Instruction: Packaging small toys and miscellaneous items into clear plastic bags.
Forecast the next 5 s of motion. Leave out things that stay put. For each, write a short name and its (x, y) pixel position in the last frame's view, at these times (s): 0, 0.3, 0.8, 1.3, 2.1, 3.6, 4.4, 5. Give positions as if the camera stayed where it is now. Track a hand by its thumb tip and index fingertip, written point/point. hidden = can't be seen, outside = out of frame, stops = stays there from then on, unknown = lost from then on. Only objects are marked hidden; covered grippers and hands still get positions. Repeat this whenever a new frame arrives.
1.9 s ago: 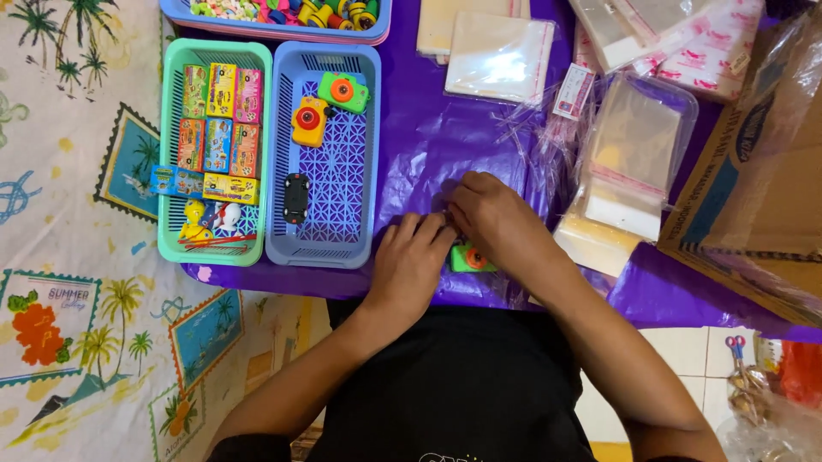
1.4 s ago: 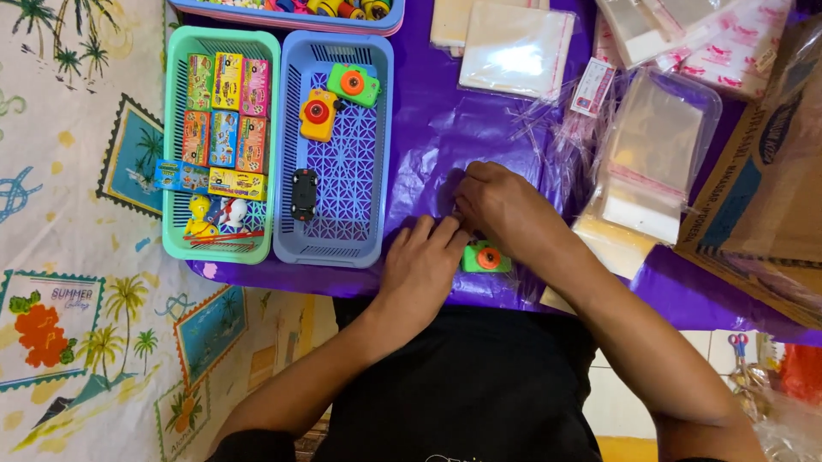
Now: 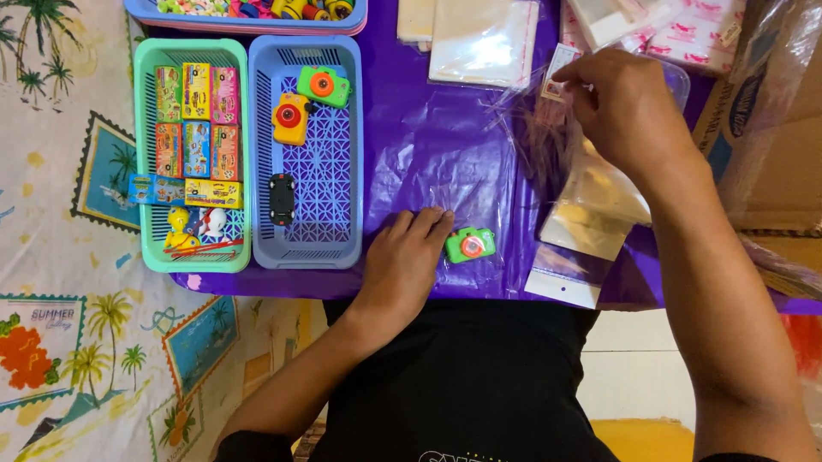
left hand: (415, 253)/(449, 213) (415, 249)/(449, 215) (414, 259)/(448, 216) (415, 252)/(449, 214) (428, 236)/(446, 218) (435, 206)/(430, 194) (426, 208)/(431, 207) (424, 219)/(432, 215)
right hand: (579, 87)/(557, 78) (600, 89)/(560, 86) (574, 95)/(582, 81) (614, 63)/(601, 52) (511, 187)/(503, 166) (485, 190)/(490, 184) (486, 211)/(489, 212) (491, 219)/(490, 217)

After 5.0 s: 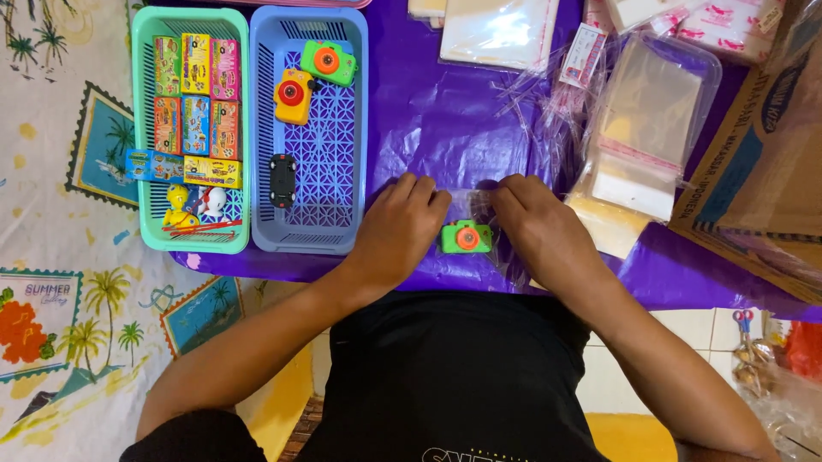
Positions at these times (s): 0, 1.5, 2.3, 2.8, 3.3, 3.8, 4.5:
green toy camera in clear bag: (466, 237) (465, 236) (466, 235) (466, 235) (464, 235) (470, 234) (503, 226)
left hand: (430, 205)/(439, 202) (432, 216)/(435, 215) (432, 210)/(433, 211) (432, 214)/(436, 208) (436, 219)/(435, 214) (476, 206)/(460, 149) (496, 193)/(497, 163)
right hand: (500, 208)/(499, 206) (504, 223)/(495, 218) (508, 217)/(477, 210) (528, 225)/(498, 212) (495, 197)/(485, 181) (494, 210)/(495, 203) (533, 205)/(528, 209)

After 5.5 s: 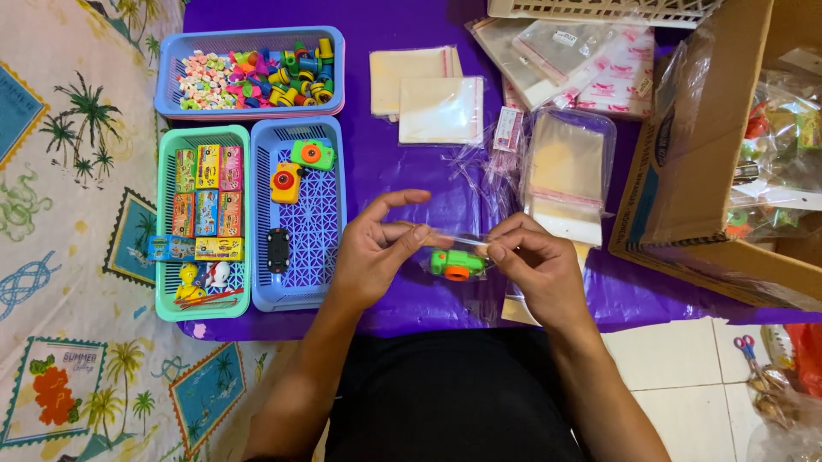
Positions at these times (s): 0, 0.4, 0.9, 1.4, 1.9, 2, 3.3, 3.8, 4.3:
green toy camera in clear bag: (457, 263) (456, 262) (458, 263) (486, 273) (549, 261) (597, 246) (764, 145) (751, 150) (751, 150)
left hand: (428, 231)/(430, 194) (422, 230)/(422, 193) (422, 231)/(422, 190) (471, 271)/(461, 208) (486, 234)/(495, 216) (489, 236)/(496, 218) (492, 249)/(507, 218) (510, 239)/(531, 211) (534, 236)/(533, 222)
right hand: (489, 247)/(487, 258) (489, 245)/(490, 265) (493, 246)/(492, 263) (529, 241)/(515, 245) (566, 274)/(584, 256) (630, 256)/(650, 234) (779, 157)/(779, 168) (557, 243)/(560, 226) (568, 234)/(570, 232)

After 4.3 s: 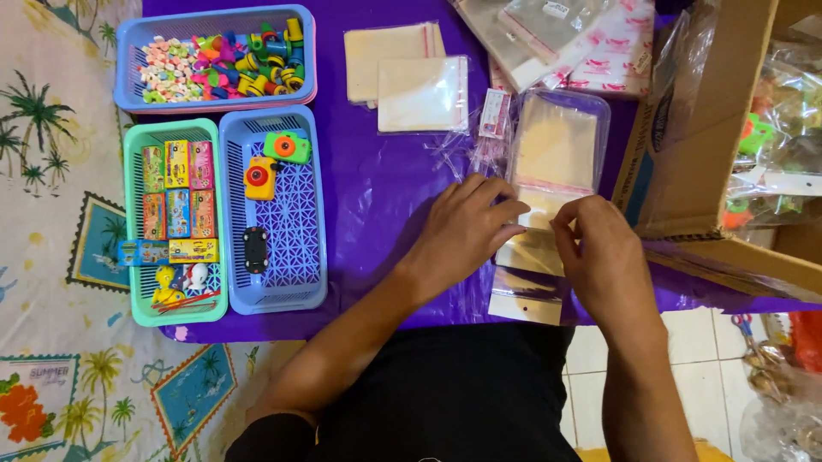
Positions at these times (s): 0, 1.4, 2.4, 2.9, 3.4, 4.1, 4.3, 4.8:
empty clear plastic bag: hidden hidden hidden hidden (557, 162) (557, 161) (560, 166) (520, 221)
left hand: (520, 230)/(519, 214) (535, 191)/(531, 190) (552, 202)/(557, 193) (550, 209)/(550, 200) (540, 187)/(531, 188) (544, 177)/(542, 178) (544, 180)/(542, 178) (477, 230)/(489, 194)
right hand: (556, 226)/(558, 224) (561, 209)/(556, 206) (513, 330)/(516, 300) (517, 315)/(526, 313) (573, 209)/(567, 195) (543, 195)/(543, 194) (566, 208)/(566, 203) (582, 213)/(566, 206)

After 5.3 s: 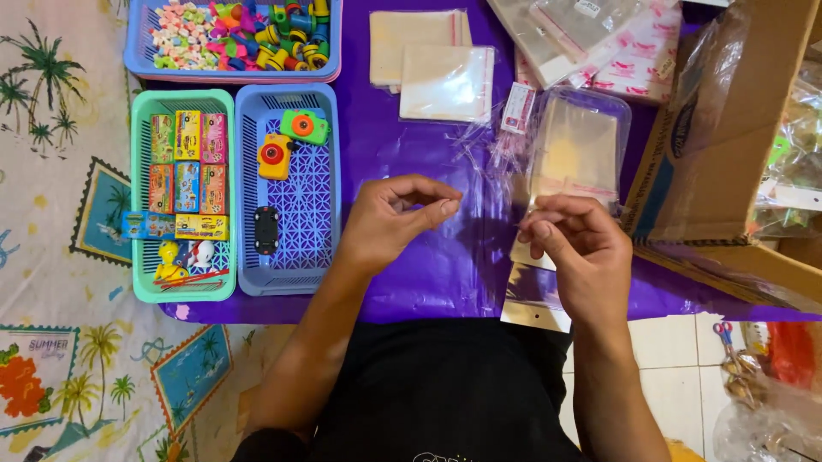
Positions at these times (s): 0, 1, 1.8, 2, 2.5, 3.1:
empty clear plastic bag: (492, 228) (489, 237) (442, 227) (433, 220) (451, 207) (451, 207)
left hand: (457, 207)/(455, 189) (460, 212)/(457, 195) (386, 223)/(414, 215) (398, 242)/(416, 235) (399, 233)/(401, 209) (327, 208)/(321, 183)
right hand: (538, 223)/(544, 197) (534, 225)/(524, 216) (475, 234)/(447, 225) (454, 247)/(438, 239) (376, 123)/(377, 111) (320, 65)/(336, 48)

